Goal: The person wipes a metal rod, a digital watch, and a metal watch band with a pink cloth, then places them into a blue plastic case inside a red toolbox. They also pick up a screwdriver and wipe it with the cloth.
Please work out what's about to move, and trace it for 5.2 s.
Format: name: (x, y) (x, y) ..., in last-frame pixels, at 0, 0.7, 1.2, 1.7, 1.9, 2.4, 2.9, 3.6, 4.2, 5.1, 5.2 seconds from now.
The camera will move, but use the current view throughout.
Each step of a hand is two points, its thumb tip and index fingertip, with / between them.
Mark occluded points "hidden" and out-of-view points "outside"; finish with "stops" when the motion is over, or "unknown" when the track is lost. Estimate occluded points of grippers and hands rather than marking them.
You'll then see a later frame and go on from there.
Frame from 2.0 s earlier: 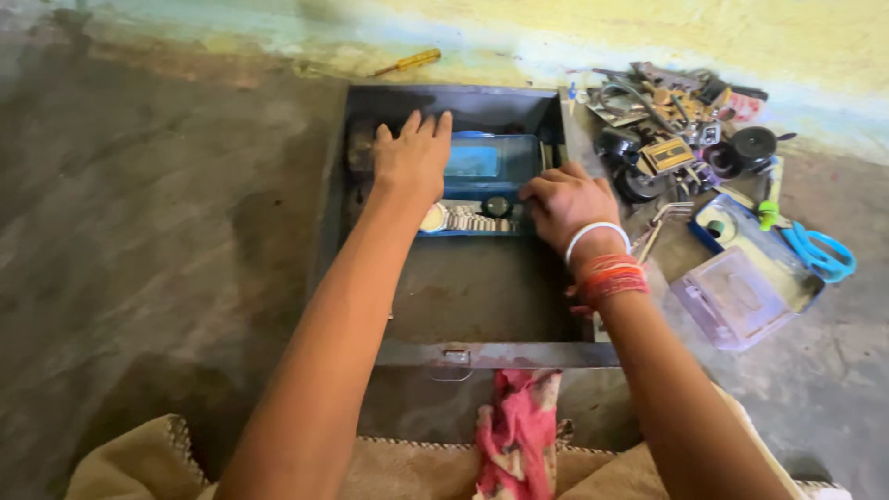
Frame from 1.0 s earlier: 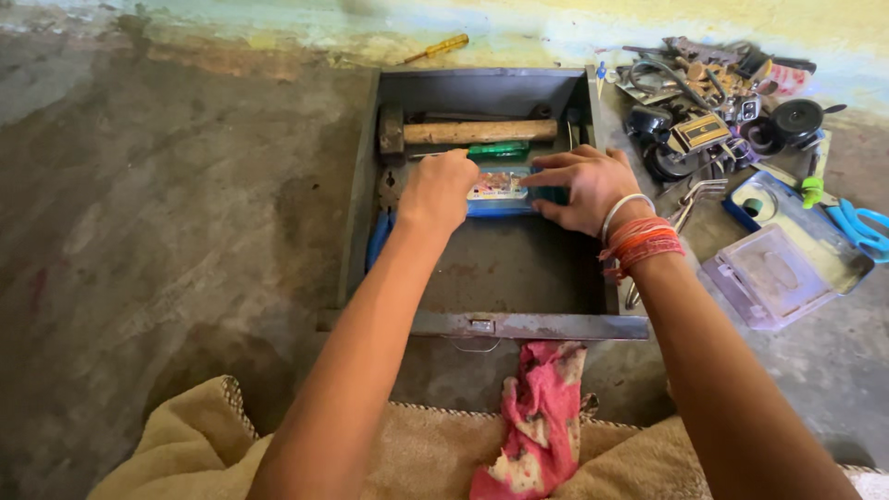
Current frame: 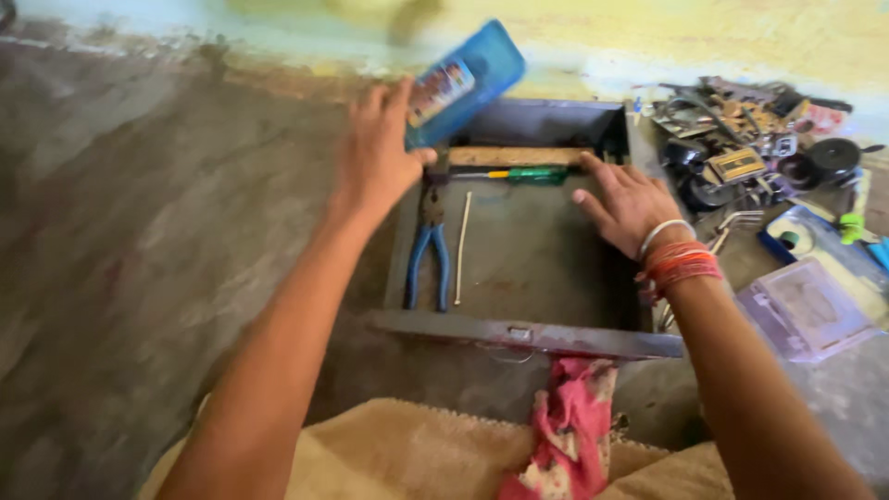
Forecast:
blue plastic case: (453, 89) (317, 211) (310, 223) stops
yellow-handled screwdriver: (487, 74) (487, 74) (487, 74) (487, 74) (487, 74) (494, 64) (496, 71) (532, 35) (500, 39) (542, 77) (553, 32)
left hand: (431, 159)/(402, 79) (337, 248)/(295, 230) (423, 268)/(391, 241) (422, 163)/(384, 143) (444, 72)/(429, 77) (486, 83)/(457, 61) (487, 96)/(467, 90) (495, 64)/(494, 65) (504, 81)/(507, 73) (521, 76)/(523, 72) (522, 61)/(525, 47)
right hand: (581, 198)/(589, 156) (574, 203)/(582, 164) (583, 223)/(607, 167) (594, 247)/(612, 187) (593, 251)/(601, 199) (596, 243)/(601, 193) (595, 246)/(602, 197) (608, 250)/(596, 207) (606, 246)/(599, 202) (600, 249)/(597, 204) (600, 250)/(596, 205)

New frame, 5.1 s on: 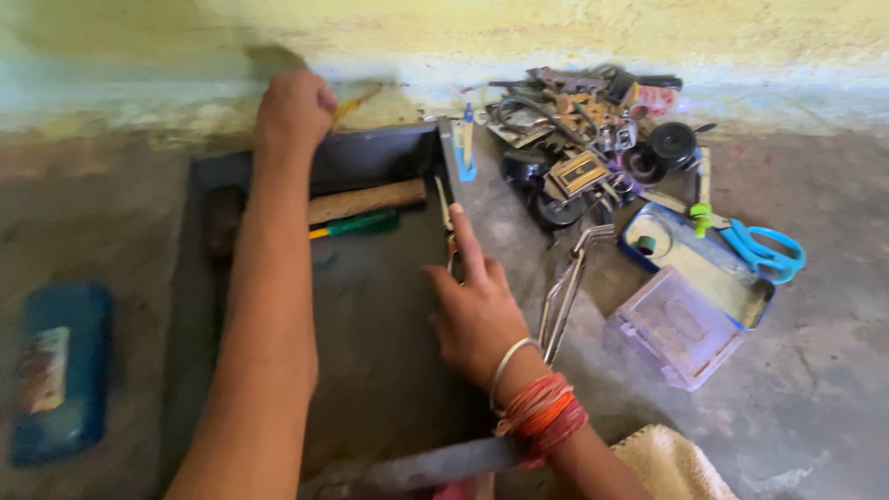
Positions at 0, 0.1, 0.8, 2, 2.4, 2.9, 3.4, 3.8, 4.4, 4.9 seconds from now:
yellow-handled screwdriver: (347, 107) (325, 62) outside outside outside outside outside outside outside outside
pink cloth: (451, 492) (451, 492) (451, 492) outside outside outside outside (439, 490) (471, 493) outside
left hand: (326, 106)/(329, 100) (308, 96)/(305, 79) outside outside outside outside outside outside outside outside
right hand: (439, 324)/(423, 273) (438, 327)/(421, 275) (406, 400)/(421, 338) outside outside outside/(410, 493) outside outside outside outside

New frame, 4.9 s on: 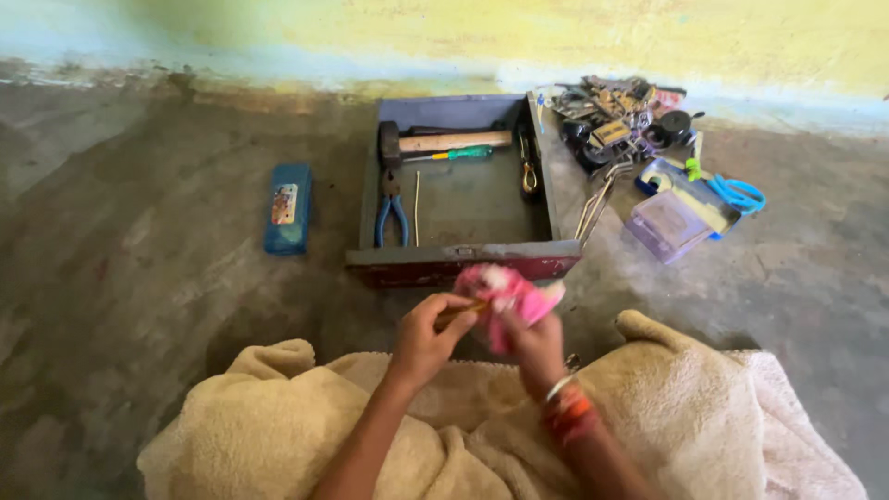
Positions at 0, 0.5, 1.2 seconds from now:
yellow-handled screwdriver: (467, 308) (466, 325) (426, 298)
pink cloth: (506, 297) (516, 300) (485, 309)
left hand: (476, 312)/(472, 301) (487, 330)/(471, 319) (452, 290)/(454, 299)
right hand: (503, 296)/(501, 278) (511, 294)/(509, 274) (470, 323)/(466, 305)

